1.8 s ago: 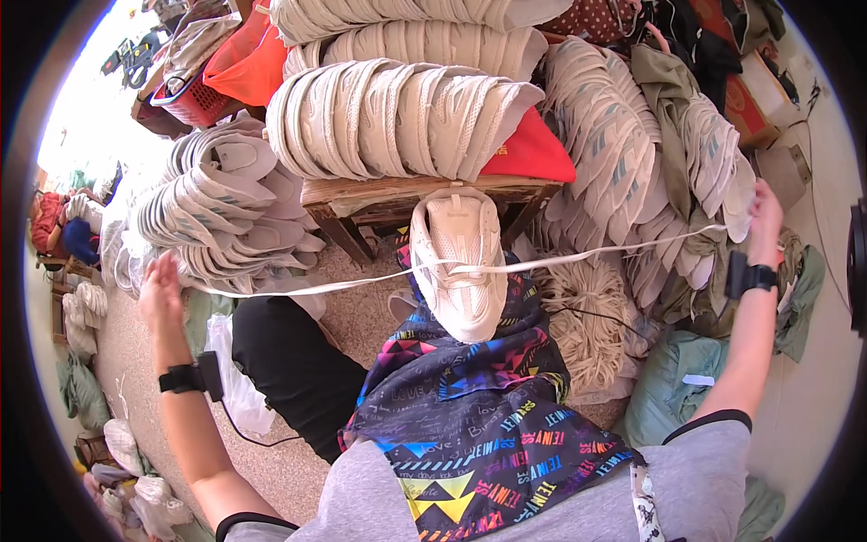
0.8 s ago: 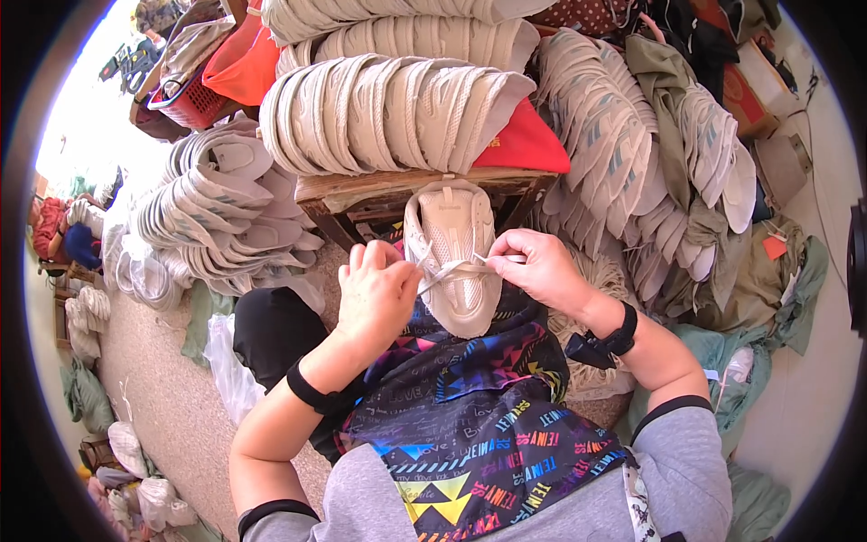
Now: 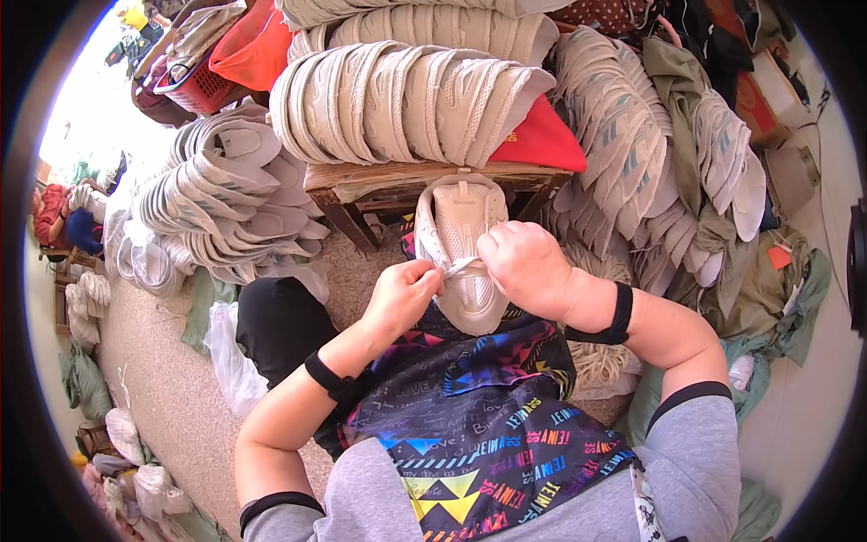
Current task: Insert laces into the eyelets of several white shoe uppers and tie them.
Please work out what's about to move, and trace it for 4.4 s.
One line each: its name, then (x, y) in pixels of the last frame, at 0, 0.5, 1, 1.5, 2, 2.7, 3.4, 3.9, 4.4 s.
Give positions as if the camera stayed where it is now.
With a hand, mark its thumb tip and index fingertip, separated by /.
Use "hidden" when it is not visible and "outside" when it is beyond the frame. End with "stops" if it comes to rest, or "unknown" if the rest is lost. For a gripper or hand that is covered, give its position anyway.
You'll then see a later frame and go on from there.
white shoelace: (462, 264) (467, 265) (473, 263) (469, 262) (465, 264) (474, 252) (462, 262) (466, 266) (470, 268)
left hand: (436, 272)/(438, 288) (439, 266)/(440, 244) (442, 265)/(437, 254) (461, 242)/(456, 246) (445, 220)/(452, 221) (454, 233)/(466, 202) (374, 109)/(414, 198) (392, 116)/(431, 185) (409, 73)/(445, 159)
right hand: (492, 259)/(495, 253) (495, 243)/(489, 232) (505, 261)/(497, 246) (482, 249)/(486, 245) (479, 219)/(475, 224) (458, 102)/(449, 91) (512, 256)/(512, 242) (492, 275)/(504, 279) (491, 269)/(491, 254)

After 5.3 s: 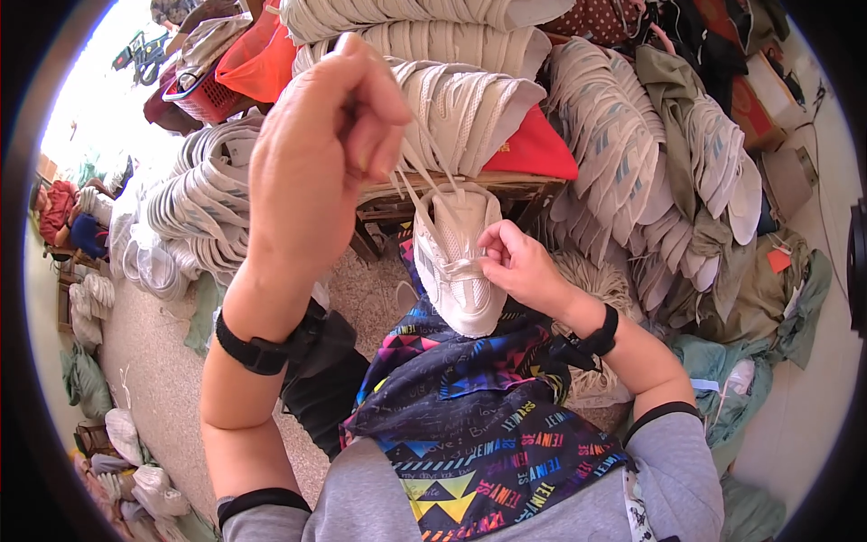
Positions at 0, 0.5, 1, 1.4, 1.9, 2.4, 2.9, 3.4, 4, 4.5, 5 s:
left hand: (348, 48)/(357, 123) outside/(313, 110) (258, 136)/(282, 122) (209, 227)/(217, 214) (157, 252)/(158, 243) (184, 226)/(184, 211) (409, 250)/(415, 248) (434, 266)/(431, 269) (430, 263)/(427, 270) (436, 261)/(431, 259) (437, 261)/(430, 252)
right hand: (483, 269)/(485, 247) (481, 257)/(491, 241) (554, 143)/(540, 153) (626, 167)/(624, 174) (754, 212)/(753, 205) (711, 191)/(707, 193) (501, 251)/(502, 252) (491, 252)/(501, 250) (500, 251)/(488, 232) (480, 249)/(487, 244) (484, 252)/(485, 247)

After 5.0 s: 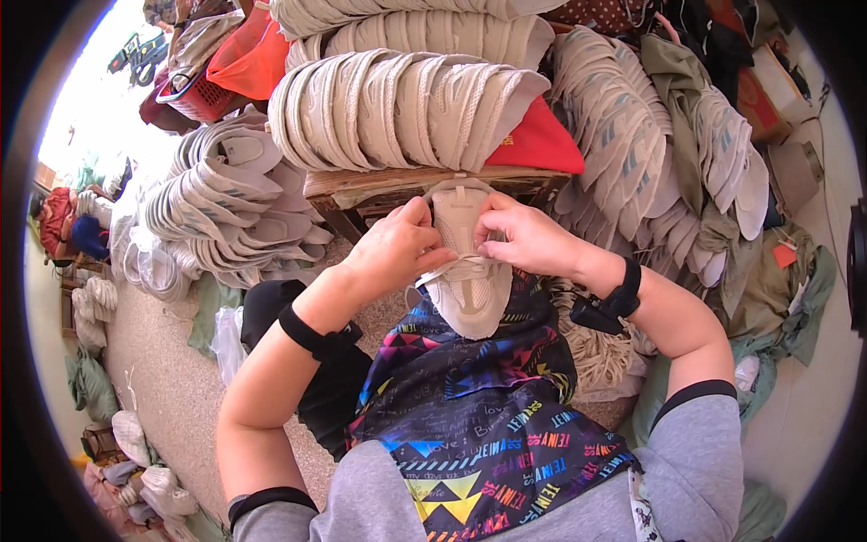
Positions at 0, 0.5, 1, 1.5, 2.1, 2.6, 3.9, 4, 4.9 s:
white shoelace: (466, 264) (458, 262) (506, 233) (463, 251) (461, 249) (464, 256) (454, 245) (454, 244) (464, 250)
left hand: (438, 258)/(431, 250) (454, 201)/(452, 202) (497, 242)/(503, 263) (436, 258)/(429, 256) (424, 260)/(401, 258) (442, 263)/(440, 260) (272, 163)/(292, 157) (259, 175)/(274, 167) (374, 221)/(383, 206)

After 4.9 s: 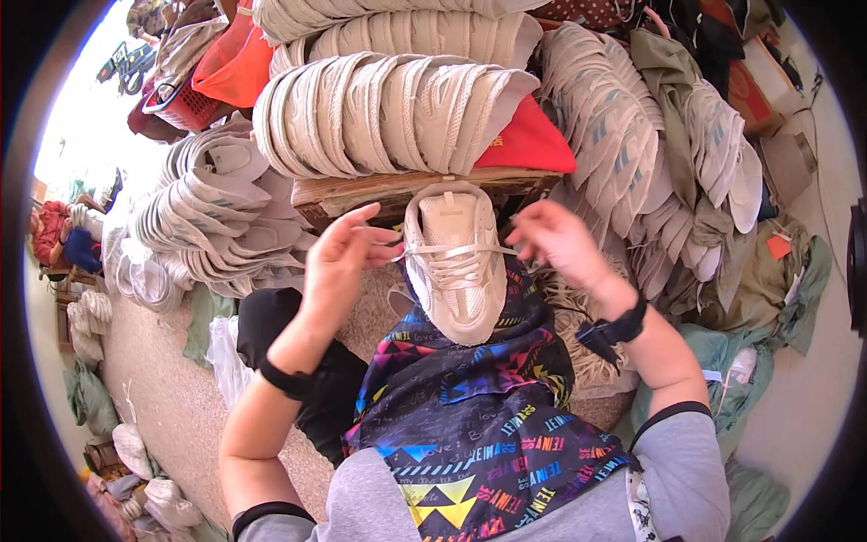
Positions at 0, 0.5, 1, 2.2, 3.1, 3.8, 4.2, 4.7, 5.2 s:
white shoelace: (457, 255) (455, 260) (455, 262) (449, 259) (440, 262) (438, 264) (426, 258) (456, 256) (459, 262)
left hand: (365, 228)/(374, 212) (417, 257)/(419, 265) (424, 258)/(415, 257) (407, 187)/(426, 202) (395, 241)/(403, 233) (401, 250)/(410, 245) (409, 254)/(413, 247) (431, 251)/(429, 247) (441, 251)/(439, 245)
right hand: (526, 220)/(523, 220) (488, 247)/(494, 243) (494, 252)/(491, 245) (458, 226)/(459, 229) (463, 243)/(463, 233) (458, 242)/(449, 226) (442, 242)/(435, 231) (457, 221)/(458, 215) (472, 252)/(473, 246)

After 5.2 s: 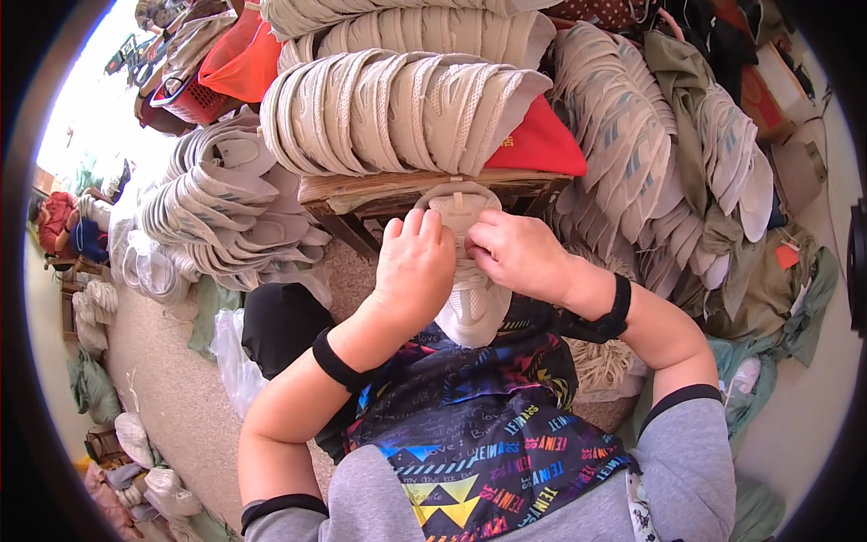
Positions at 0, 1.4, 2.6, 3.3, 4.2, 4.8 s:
left hand: (446, 252)/(444, 246) (460, 249)/(457, 246) (452, 243)/(454, 237) (447, 237)/(448, 225) (379, 258)/(379, 239) (433, 267)/(434, 261)
right hand: (478, 254)/(479, 248) (485, 253)/(492, 245) (480, 249)/(487, 238) (509, 242)/(512, 220) (590, 193)/(586, 177) (532, 227)/(538, 223)

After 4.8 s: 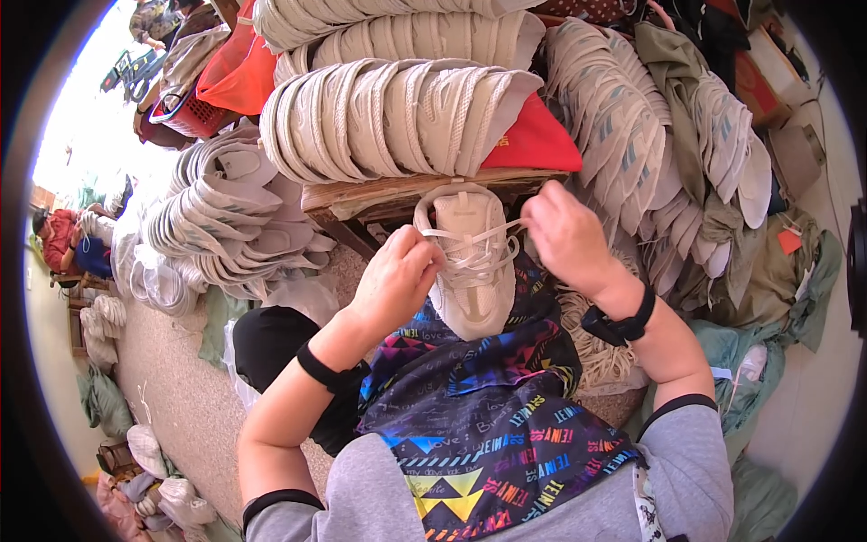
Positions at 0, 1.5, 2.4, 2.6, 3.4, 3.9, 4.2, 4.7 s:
left hand: (436, 268)/(437, 262) (284, 241)/(278, 234) (427, 260)/(421, 256) (429, 253)/(424, 238) (381, 232)/(384, 251) (226, 229)/(234, 221) (172, 295)/(176, 278) (373, 231)/(379, 216)
right hand: (531, 224)/(536, 220) (486, 231)/(484, 227) (478, 242)/(482, 238) (470, 251)/(477, 252) (484, 239)/(486, 246) (617, 163)/(610, 156) (705, 198)/(705, 188) (506, 228)/(505, 229)

